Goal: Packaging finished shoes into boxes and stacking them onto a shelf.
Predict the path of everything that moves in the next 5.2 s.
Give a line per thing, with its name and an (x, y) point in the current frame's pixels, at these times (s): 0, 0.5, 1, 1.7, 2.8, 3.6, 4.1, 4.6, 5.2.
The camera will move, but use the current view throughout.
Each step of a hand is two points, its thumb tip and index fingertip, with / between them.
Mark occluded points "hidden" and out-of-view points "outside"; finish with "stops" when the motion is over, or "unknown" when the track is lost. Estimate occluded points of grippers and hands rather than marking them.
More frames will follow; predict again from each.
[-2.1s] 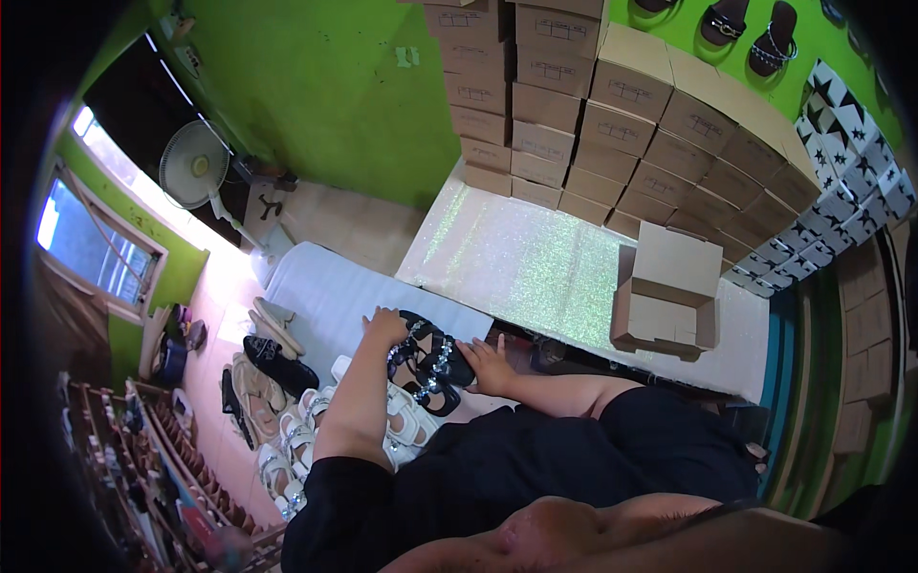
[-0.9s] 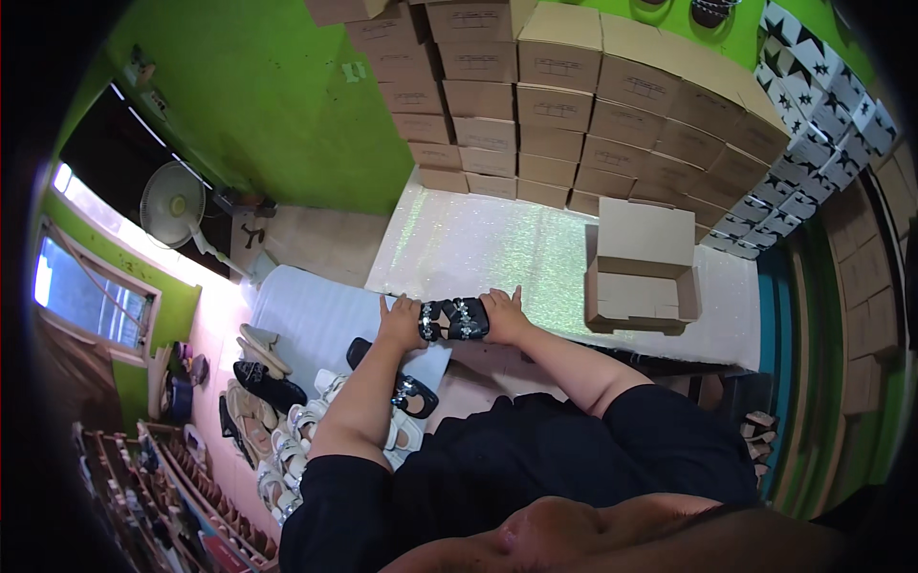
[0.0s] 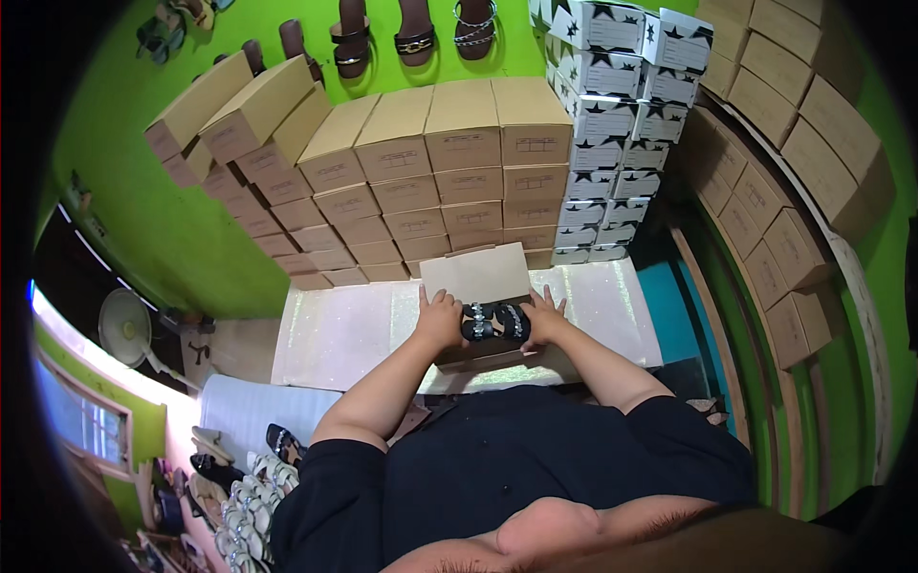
pair of black jeweled sandals: (493, 322) (493, 336) (487, 337) (481, 340) (476, 347) stops
brown cardboard shoebox: (485, 318) (485, 318) (485, 318) (485, 318) (478, 324) (471, 332) (470, 331) (471, 330) (473, 337)
left hand: (464, 345)/(454, 310) (471, 357)/(468, 319) (474, 346)/(476, 341) (462, 353)/(467, 344) (437, 356)/(445, 321) (431, 370)/(416, 332) stops
right hand: (525, 354)/(520, 306) (524, 347)/(518, 317) (502, 349)/(500, 343) (496, 340)/(501, 333) (528, 324)/(535, 303) (520, 352)/(532, 322) (517, 361)/(525, 324) (515, 337)/(529, 308) (541, 300)/(524, 300)

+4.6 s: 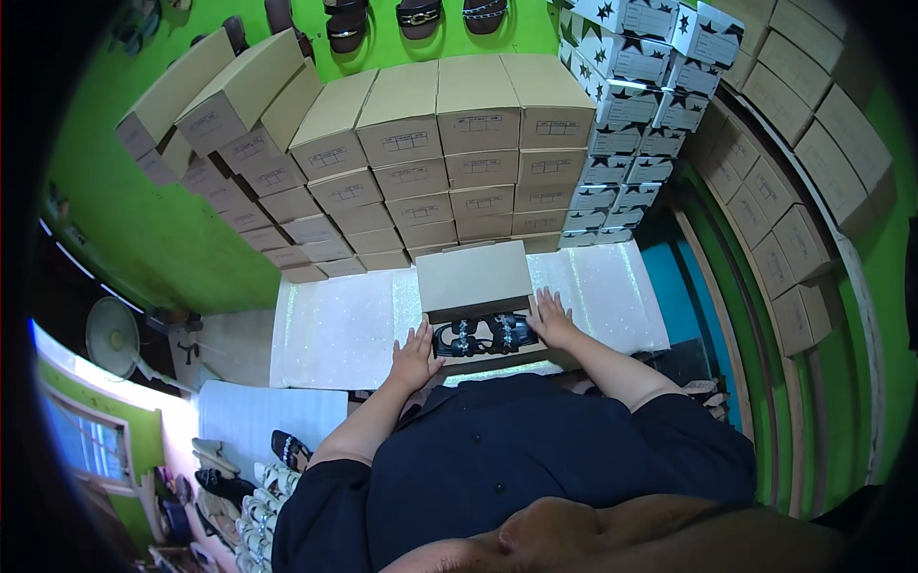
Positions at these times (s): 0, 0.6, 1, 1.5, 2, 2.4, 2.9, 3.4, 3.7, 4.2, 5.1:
brown cardboard shoebox: (480, 318) (484, 326) (487, 333) (486, 332) (485, 332) (479, 332) (475, 332) (474, 333) (465, 325) (424, 327) (414, 328)
left hand: (443, 361)/(430, 325) (441, 360)/(425, 324) (431, 344)/(405, 307) (470, 366)/(473, 319) (474, 365)/(471, 326) (495, 359)/(498, 323) (487, 363)/(489, 325) (464, 348)/(454, 310) (436, 345)/(426, 307) (401, 347)/(394, 312) (397, 358)/(378, 308)
right hand: (525, 323)/(537, 293) (551, 285)/(532, 285) (547, 301)/(532, 296) (542, 305)/(529, 303) (538, 314)/(530, 307) (532, 317)/(534, 304) (532, 325)/(531, 314) (535, 355)/(532, 314) (517, 337)/(497, 310) (450, 350)/(422, 305) (451, 348)/(438, 290)

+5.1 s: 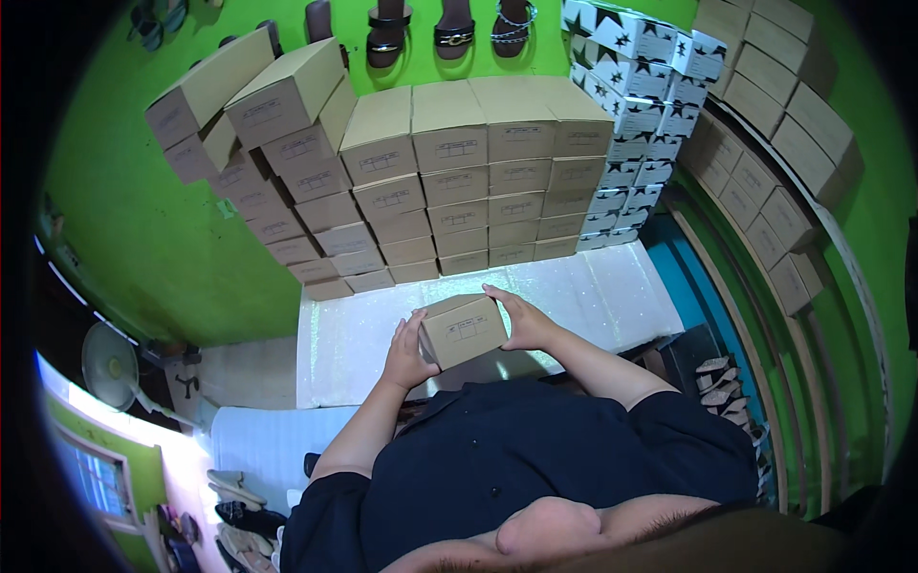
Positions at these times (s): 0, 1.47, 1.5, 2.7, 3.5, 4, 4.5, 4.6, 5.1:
brown cardboard shoebox: (462, 329) (832, 291) (830, 289) (813, 267) stops
left hand: (443, 363)/(425, 313) (708, 329)/(740, 290) (705, 330)/(737, 293) unknown
right hand: (498, 346)/(486, 289) (808, 322)/(838, 302) (806, 318)/(835, 297) (788, 285)/(815, 281) (791, 284)/(818, 280) (794, 286)/(817, 281) (783, 291)/(808, 288) (763, 290)/(789, 283) (584, 287)/(591, 254)

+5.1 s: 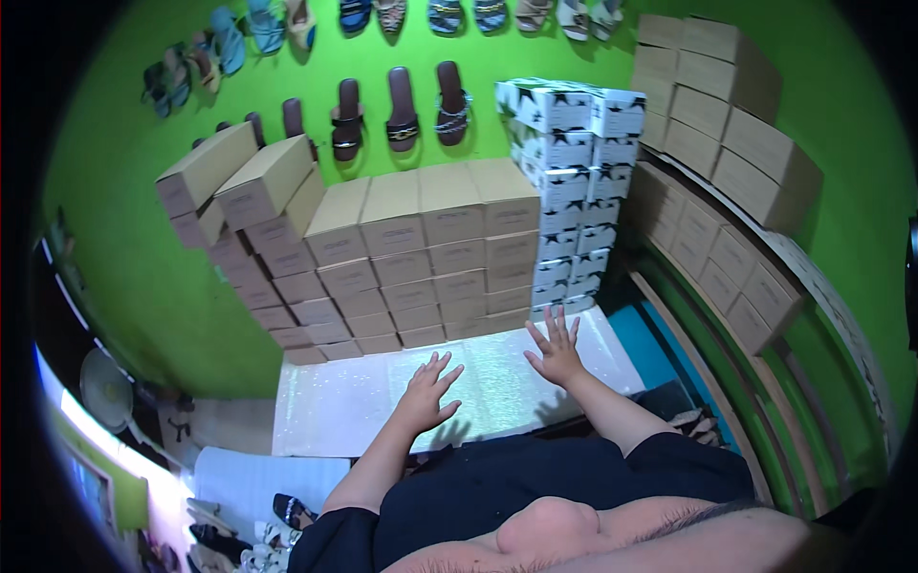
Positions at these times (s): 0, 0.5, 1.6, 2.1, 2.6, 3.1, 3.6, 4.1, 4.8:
brown cardboard shoebox: (265, 182) (265, 182) (274, 186) (300, 327) (375, 398) (429, 377) (456, 378) stops
left hand: (458, 404)/(462, 368) (311, 306)/(268, 276) (293, 220)/(231, 208) (317, 395)/(247, 384) (405, 438)/(347, 427) (440, 437)/(434, 411) (410, 405)/(398, 380) (439, 402)/(445, 384) (416, 371)/(412, 364)
right hand: (526, 354)/(527, 323) (423, 376)/(419, 341) (509, 362)/(520, 326) unknown

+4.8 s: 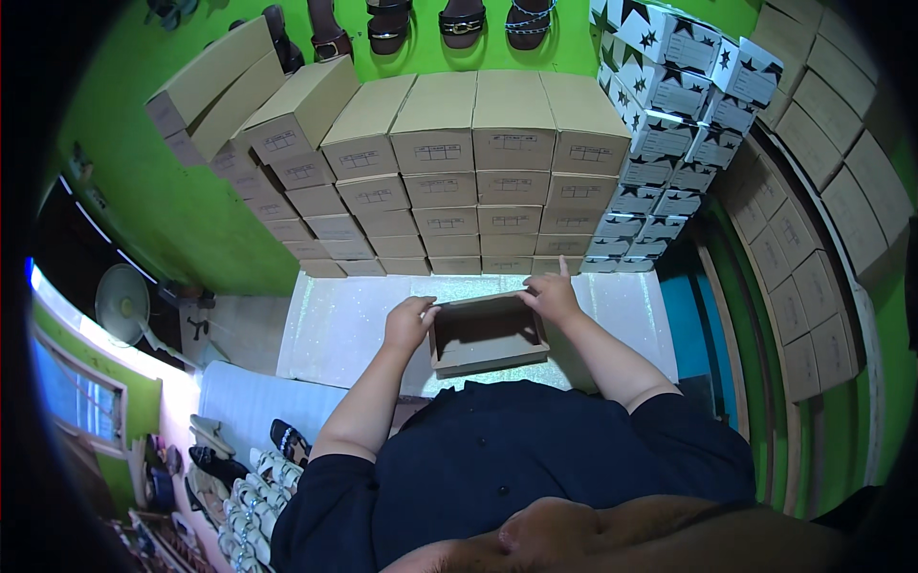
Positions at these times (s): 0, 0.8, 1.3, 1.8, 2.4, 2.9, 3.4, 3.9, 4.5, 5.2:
left hand: (439, 311)/(435, 302) (434, 347)/(431, 315) (434, 354)/(424, 322) unknown
right hand: (520, 295)/(528, 290) (530, 331)/(528, 296) (530, 329)/(533, 299) (524, 349)/(522, 311) (529, 366)/(528, 359) (528, 366)/(530, 362) (521, 359)/(526, 346) (409, 409)/(408, 385) (392, 429)/(391, 407) (379, 451)/(362, 436)

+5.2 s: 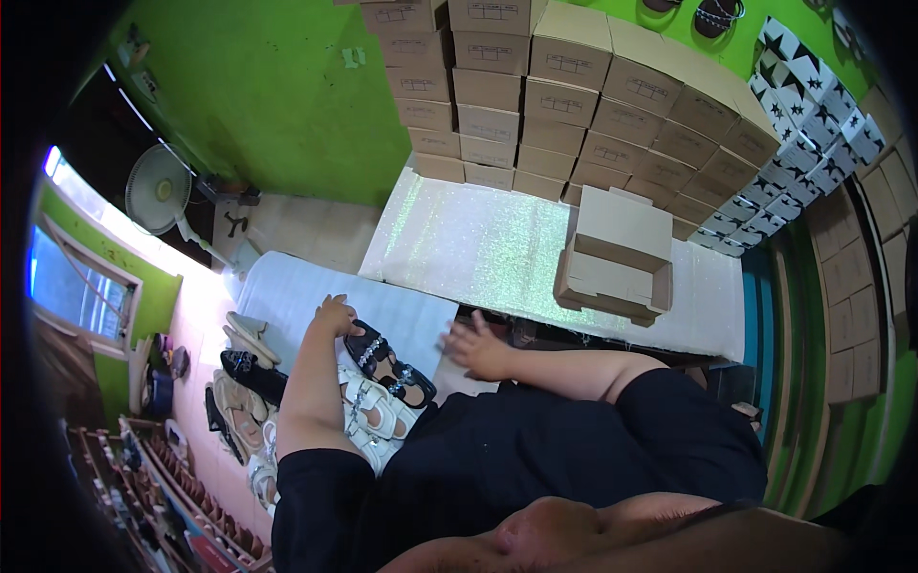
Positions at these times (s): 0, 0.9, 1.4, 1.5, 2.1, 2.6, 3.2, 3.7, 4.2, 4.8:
pair of black jeweled sandals: (387, 364) (398, 330) (405, 330) (405, 330) (463, 300) (629, 263) (628, 283) (623, 282) (620, 284) (620, 292)
left hand: (360, 337)/(354, 320) (362, 331)/(344, 318) (373, 361)/(368, 308) (377, 361)/(369, 310) (414, 324)/(411, 277) (566, 267)/(581, 224) (581, 295)/(586, 255) (598, 295)/(607, 276) (589, 275)/(590, 273) (582, 292)/(592, 275)
right hand: (468, 376)/(452, 358) (454, 324)/(441, 317) (442, 353)/(423, 304) (442, 353)/(421, 304) (489, 323)/(477, 270) (620, 296)/(628, 241) (633, 301)/(628, 264) (619, 291)/(610, 284) (629, 294)/(623, 287) (627, 295)/(622, 287)

